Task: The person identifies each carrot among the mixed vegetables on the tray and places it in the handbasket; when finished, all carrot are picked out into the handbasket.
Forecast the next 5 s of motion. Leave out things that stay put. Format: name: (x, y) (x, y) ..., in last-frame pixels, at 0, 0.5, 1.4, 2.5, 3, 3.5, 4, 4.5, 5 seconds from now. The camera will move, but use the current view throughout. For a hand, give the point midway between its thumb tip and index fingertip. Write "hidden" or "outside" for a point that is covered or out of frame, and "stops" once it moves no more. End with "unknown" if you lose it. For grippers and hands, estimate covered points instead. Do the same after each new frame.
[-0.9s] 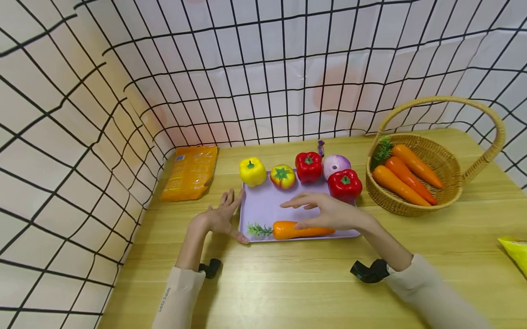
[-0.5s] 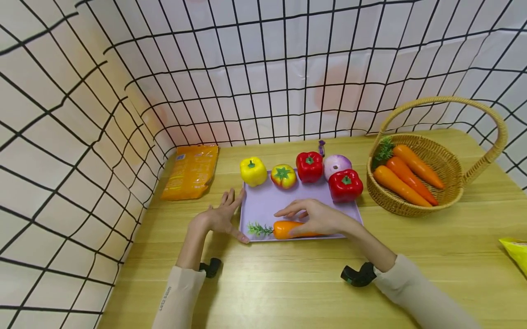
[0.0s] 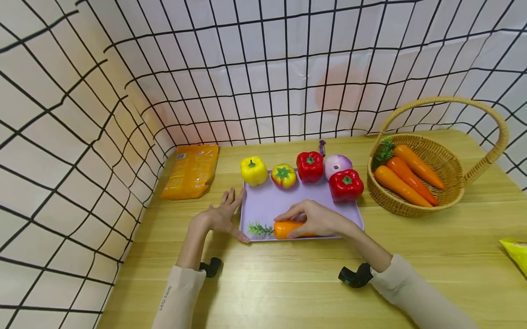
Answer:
orange carrot with green leaves: (295, 229) (295, 229) (322, 209) (425, 158) (433, 153) (425, 158) (417, 162) stops
right hand: (285, 228) (285, 228) (313, 207) (407, 143) (421, 134) unknown

